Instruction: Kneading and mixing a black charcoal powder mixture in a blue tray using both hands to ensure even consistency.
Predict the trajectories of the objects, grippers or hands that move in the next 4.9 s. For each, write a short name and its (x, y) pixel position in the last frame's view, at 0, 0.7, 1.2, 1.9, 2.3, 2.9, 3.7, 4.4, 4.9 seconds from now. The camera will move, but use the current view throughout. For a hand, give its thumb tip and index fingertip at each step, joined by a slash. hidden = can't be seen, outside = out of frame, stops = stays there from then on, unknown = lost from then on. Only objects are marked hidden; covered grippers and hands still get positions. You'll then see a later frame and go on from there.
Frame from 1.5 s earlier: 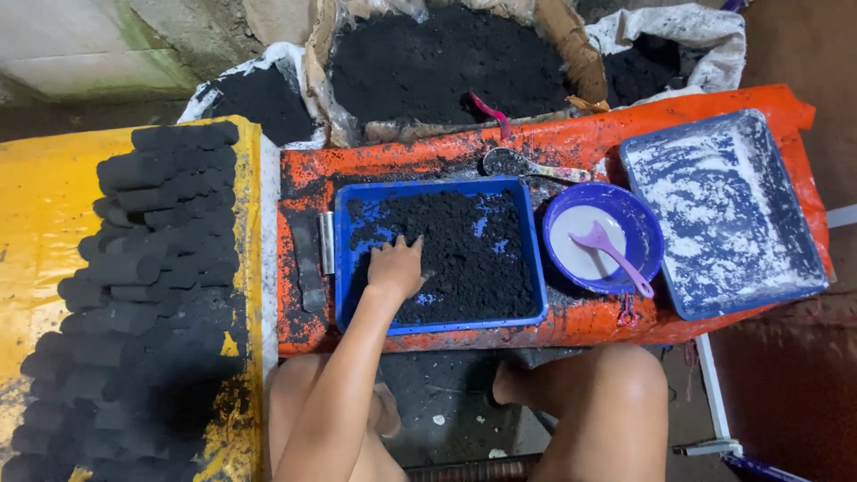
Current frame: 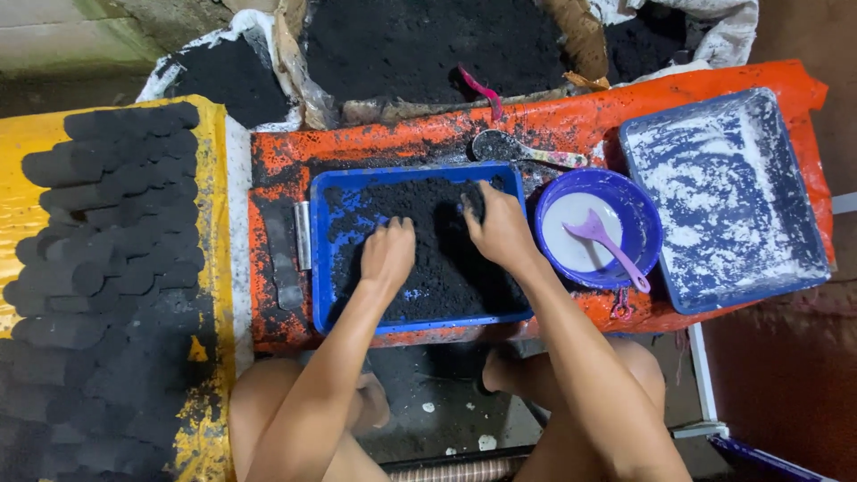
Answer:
left hand: (401, 236)/(407, 224) (399, 225)/(387, 196) (393, 218)/(389, 203) (396, 224)/(397, 220) (406, 214)/(401, 225) (400, 284)/(380, 224) (426, 276)/(419, 222) (414, 264)/(405, 254) (422, 259)/(414, 231)
right hand: (468, 207)/(470, 210) (467, 203)/(468, 205) (465, 191)/(471, 207) (458, 208)/(464, 218) (416, 257)/(423, 195) (440, 267)/(438, 235) (432, 288)/(429, 222) (442, 267)/(449, 243) (455, 242)/(466, 217)

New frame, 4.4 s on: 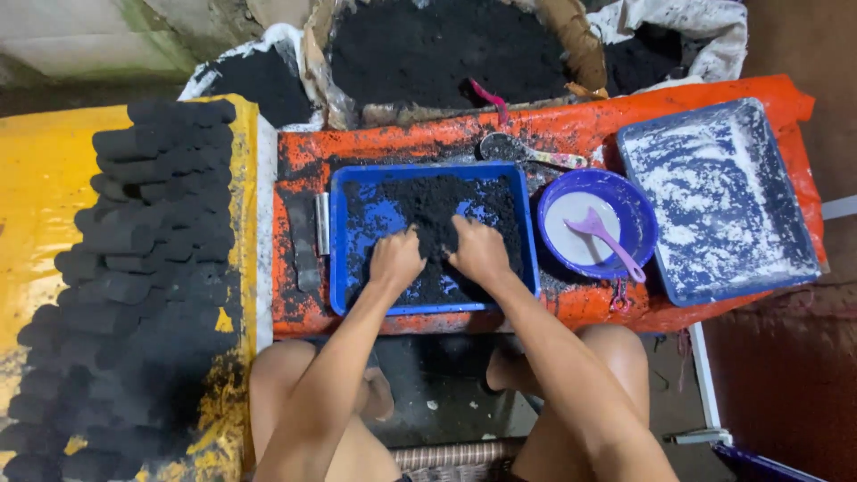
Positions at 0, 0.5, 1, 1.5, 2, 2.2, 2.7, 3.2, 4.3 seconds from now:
left hand: (423, 256)/(414, 246) (431, 240)/(424, 216) (413, 237)/(411, 208) (404, 224)/(405, 202) (398, 222)/(400, 211) (401, 220)/(397, 224) (394, 227)/(392, 210) (413, 231)/(404, 224) (408, 243)/(404, 214)
right hand: (448, 256)/(455, 234) (462, 224)/(471, 203) (465, 201)/(469, 198) (475, 191)/(484, 205) (479, 199)/(482, 195) (476, 180)/(482, 191) (474, 197)/(474, 200) (466, 187)/(472, 199) (445, 244)/(443, 213)

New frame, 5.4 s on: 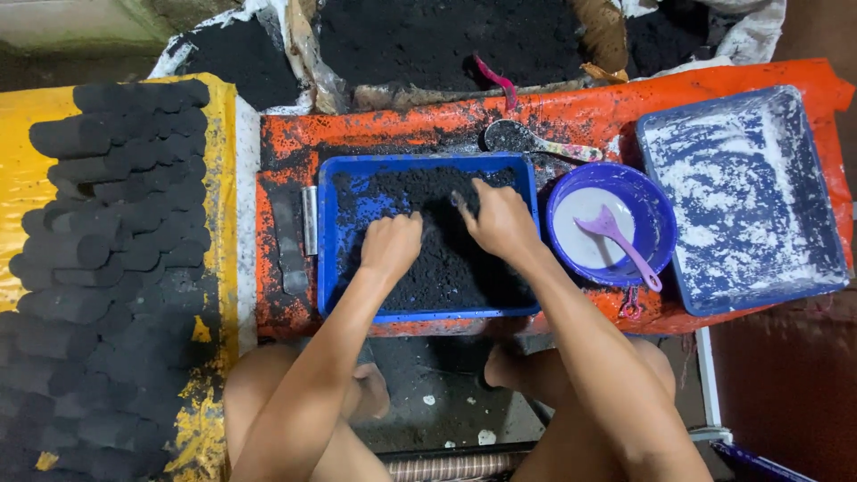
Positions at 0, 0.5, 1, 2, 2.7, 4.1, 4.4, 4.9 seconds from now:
left hand: (411, 228)/(411, 234) (409, 197)/(411, 205) (403, 187)/(410, 217) (408, 220)/(406, 199) (408, 210)/(401, 189) (422, 283)/(430, 241) (420, 311)/(404, 243) (400, 286)/(406, 246)
right hand: (463, 207)/(471, 198) (489, 199)/(491, 193) (487, 175)/(488, 202) (483, 184)/(472, 185) (481, 184)/(472, 163) (461, 280)/(449, 239) (461, 301)/(451, 248) (469, 282)/(461, 257)

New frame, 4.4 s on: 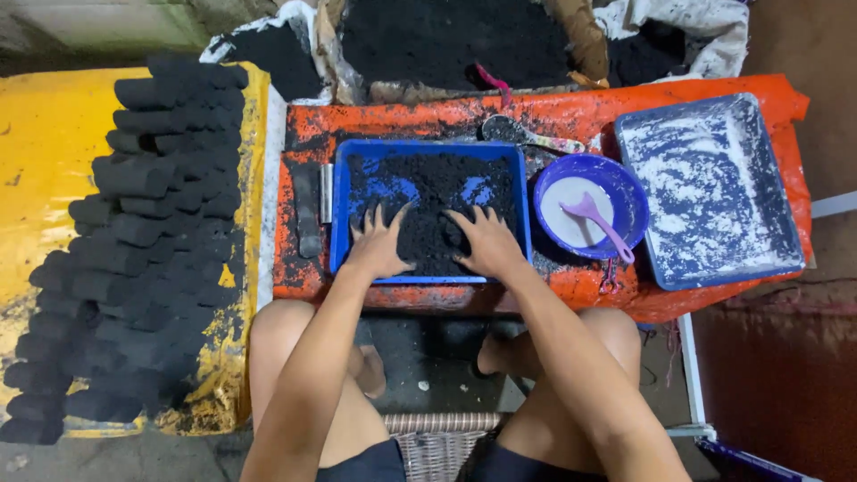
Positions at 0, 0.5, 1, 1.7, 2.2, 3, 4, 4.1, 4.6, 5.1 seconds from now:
left hand: (419, 269)/(407, 210) (402, 253)/(409, 218) (405, 252)/(409, 218) (411, 237)/(413, 205) (412, 234)/(414, 200) (411, 234)/(414, 200) (409, 233)/(413, 202) (410, 232)/(414, 202) (412, 233)/(415, 203) (418, 247)/(421, 183)
right hand: (454, 260)/(448, 214) (463, 250)/(457, 228) (467, 218)/(471, 208) (469, 192)/(471, 176) (472, 181)/(466, 174) (481, 166)/(474, 168) (466, 200)/(468, 182) (458, 208)/(452, 185) (456, 201)/(458, 194) (422, 215)/(428, 177)

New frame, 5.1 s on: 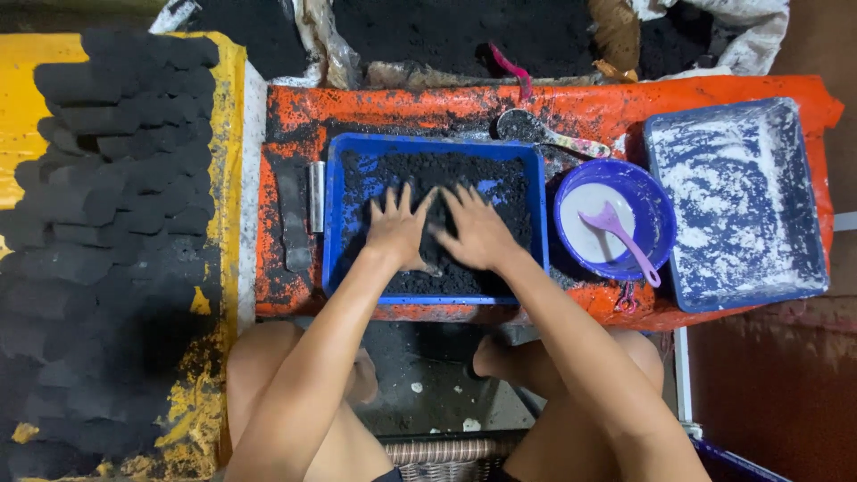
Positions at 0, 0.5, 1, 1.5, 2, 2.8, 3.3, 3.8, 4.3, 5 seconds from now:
left hand: (427, 271)/(431, 195) (422, 257)/(438, 223) (436, 238)/(418, 229) (402, 231)/(402, 212) (412, 237)/(413, 191) (431, 203)/(433, 187) (418, 212)/(427, 191) (426, 216)/(437, 185) (419, 215)/(423, 190) (407, 208)/(408, 182)
right hand: (433, 235)/(440, 188) (460, 263)/(454, 237) (491, 233)/(500, 223) (493, 225)/(496, 228) (503, 206)/(500, 215) (484, 181)/(500, 215) (495, 213)/(493, 189) (484, 182)/(497, 203) (472, 170)/(482, 200) (474, 190)/(487, 206)

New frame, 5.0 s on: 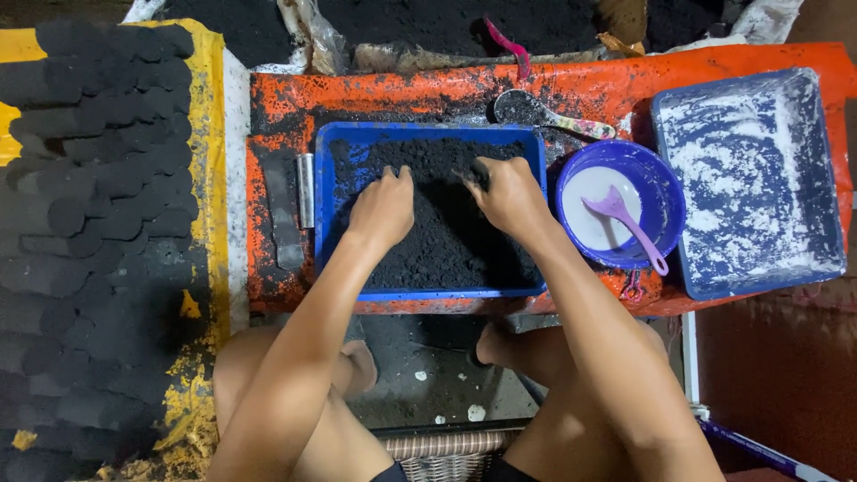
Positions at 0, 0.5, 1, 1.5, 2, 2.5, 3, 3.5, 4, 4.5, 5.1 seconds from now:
left hand: (400, 199)/(401, 170) (394, 203)/(397, 173) (401, 201)/(401, 204) (401, 291)/(399, 201) (424, 257)/(425, 206) (419, 233)/(418, 204) (445, 228)/(439, 217) (436, 197)/(435, 201) (416, 174)/(428, 174) (438, 191)/(440, 187) (390, 144)/(411, 169)
right hand: (470, 177)/(485, 194) (448, 213)/(471, 161) (423, 245)/(422, 214) (456, 286)/(463, 205) (447, 268)/(444, 200) (448, 241)/(450, 216) (467, 190)/(470, 184) (469, 173)/(468, 187) (473, 160)/(463, 171) (456, 175)/(455, 178) (458, 172)/(449, 179)

